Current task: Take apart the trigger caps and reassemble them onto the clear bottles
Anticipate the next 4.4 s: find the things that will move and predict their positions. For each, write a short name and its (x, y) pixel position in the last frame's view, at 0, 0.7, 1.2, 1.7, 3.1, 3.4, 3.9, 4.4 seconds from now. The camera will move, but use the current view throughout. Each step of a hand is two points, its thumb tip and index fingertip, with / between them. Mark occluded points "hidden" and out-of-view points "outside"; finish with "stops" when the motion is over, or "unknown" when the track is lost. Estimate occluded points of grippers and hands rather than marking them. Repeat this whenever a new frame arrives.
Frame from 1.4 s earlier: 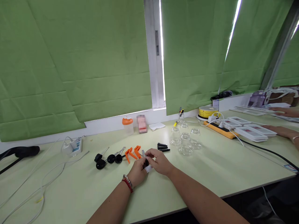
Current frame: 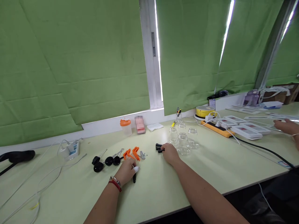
black plastic pump tube: (135, 176) (126, 180) hidden hidden hidden hidden hidden hidden
black plastic pump tube: (160, 151) (152, 159) (143, 161) (140, 163) stops
left hand: (137, 168)/(135, 169) (131, 165)/(132, 163) (143, 165)/(147, 161) (142, 164)/(144, 163) (142, 165)/(144, 162) (142, 165)/(144, 162) (142, 165)/(144, 162) (143, 167)/(145, 163)
right hand: (165, 152)/(161, 151) (154, 161)/(151, 160) (147, 165)/(146, 165) (163, 151)/(158, 150) (157, 155)/(153, 155) (158, 155)/(154, 154) (159, 151)/(155, 150) (158, 155)/(154, 154)

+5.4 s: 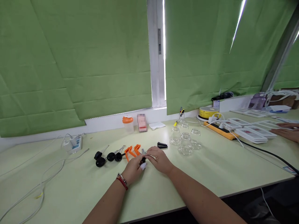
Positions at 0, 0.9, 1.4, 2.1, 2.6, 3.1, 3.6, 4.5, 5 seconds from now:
small metal spring: (150, 157) (148, 158) (149, 154) hidden hidden hidden (157, 151) (148, 157) hidden
left hand: (145, 164)/(148, 160) (145, 164)/(147, 161) (144, 165)/(146, 161) (143, 165)/(143, 161) (141, 163)/(141, 161) (141, 164)/(143, 158) (150, 169)/(151, 163) (151, 168)/(151, 165) (148, 167)/(149, 162)
right hand: (147, 156)/(144, 157) (146, 157)/(142, 159) (152, 154)/(149, 154) (150, 156)/(150, 158) (151, 156)/(150, 158) (158, 152)/(155, 152) (160, 153)/(155, 149) (150, 160)/(147, 159) (149, 162)/(147, 160)

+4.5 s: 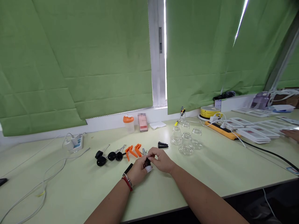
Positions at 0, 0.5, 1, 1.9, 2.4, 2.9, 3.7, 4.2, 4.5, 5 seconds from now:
black plastic pump tube: (128, 168) (128, 168) (131, 173) (140, 173) hidden hidden hidden hidden (131, 162) (131, 162)
black plastic pump tube: (148, 162) (147, 160) (148, 167) (145, 166) (141, 166) (136, 164) hidden hidden hidden (135, 162)
black plastic pump tube: (163, 146) (163, 146) (163, 146) (163, 146) (161, 148) (153, 152) (147, 161) (146, 172) (150, 174) (154, 170)
left hand: (151, 168)/(152, 164) (149, 166)/(150, 161) (135, 164)/(135, 165) (142, 159)/(143, 161) (146, 169)/(146, 166) (143, 167)/(142, 162) (146, 163)/(147, 165) (141, 169)/(150, 170) (145, 170)/(155, 171) (148, 171)/(155, 171)
right hand: (151, 159)/(148, 159) (149, 161)/(147, 159) (146, 162)/(148, 159) (147, 157)/(145, 158) (165, 150)/(161, 148) (156, 155)/(153, 154) (149, 162)/(147, 162) (155, 155)/(152, 155) (158, 151)/(156, 150) (161, 151)/(157, 150)

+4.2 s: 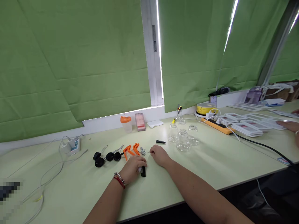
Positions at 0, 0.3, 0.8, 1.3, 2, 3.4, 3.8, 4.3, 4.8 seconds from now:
black plastic pump tube: (143, 171) (148, 172) (151, 169) (147, 162) stops
left hand: (139, 168)/(148, 169) (143, 169)/(153, 170) (146, 170)/(153, 169) (146, 170)/(150, 153) (147, 165)/(149, 160) stops
right hand: (153, 153)/(150, 154) (156, 149)/(153, 149) (158, 149)/(155, 148) (163, 146)/(158, 144) (157, 150)/(152, 149) (158, 147)/(154, 144) (161, 149)/(156, 146) (158, 151)/(156, 152) (157, 151)/(156, 153)

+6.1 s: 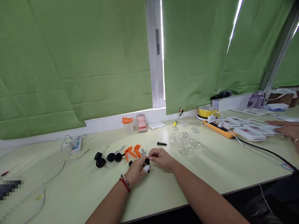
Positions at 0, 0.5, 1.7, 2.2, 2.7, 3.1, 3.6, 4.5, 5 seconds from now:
black plastic pump tube: (130, 163) (130, 163) (130, 163) (130, 163) (130, 163) (132, 166) (134, 169) hidden hidden
black plastic pump tube: (147, 162) (147, 162) (147, 162) (147, 162) (146, 161) (149, 166) (151, 168) (142, 167) (137, 165)
left hand: (149, 166)/(150, 163) (149, 167)/(150, 164) (148, 167)/(150, 163) (149, 167)/(150, 164) (149, 166)/(152, 162) (142, 162)/(144, 159) (133, 160)/(137, 161) (150, 175)/(147, 162) (142, 168)/(140, 165)
right hand: (149, 158)/(149, 159) (150, 156)/(150, 157) (148, 156)/(147, 151) (150, 160)/(148, 159) (149, 163)/(148, 160) (148, 161)/(149, 158) (148, 162)/(148, 160) (143, 164)/(146, 165) (163, 146)/(160, 141)

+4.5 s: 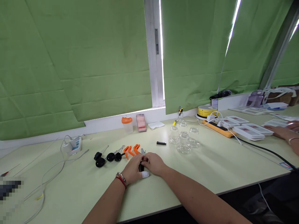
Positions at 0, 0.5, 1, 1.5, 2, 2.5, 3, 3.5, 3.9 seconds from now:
black plastic pump tube: (141, 167) (136, 164) (132, 162) hidden hidden hidden hidden hidden hidden
black plastic pump tube: (161, 143) (160, 143) (156, 148) (147, 161) (149, 166) (149, 165) (148, 165) (148, 161) (146, 162)
small metal spring: hidden hidden hidden hidden (149, 163) (150, 160) (151, 156) (151, 153) (150, 152)
left hand: (149, 174)/(146, 161) (142, 167)/(139, 164) (135, 163)/(134, 162) (143, 165)/(144, 161) (143, 168)/(146, 166) (143, 168)/(147, 166) (145, 171)/(148, 168) (144, 166)/(146, 166) (145, 162)/(148, 162)
right hand: (143, 163)/(145, 164) (162, 145)/(159, 141) (162, 153)/(156, 146) (154, 165)/(146, 159) (151, 160)/(149, 160) (153, 160)/(152, 160) (151, 158)/(147, 157) (154, 154)/(148, 151) (154, 152)/(148, 151)

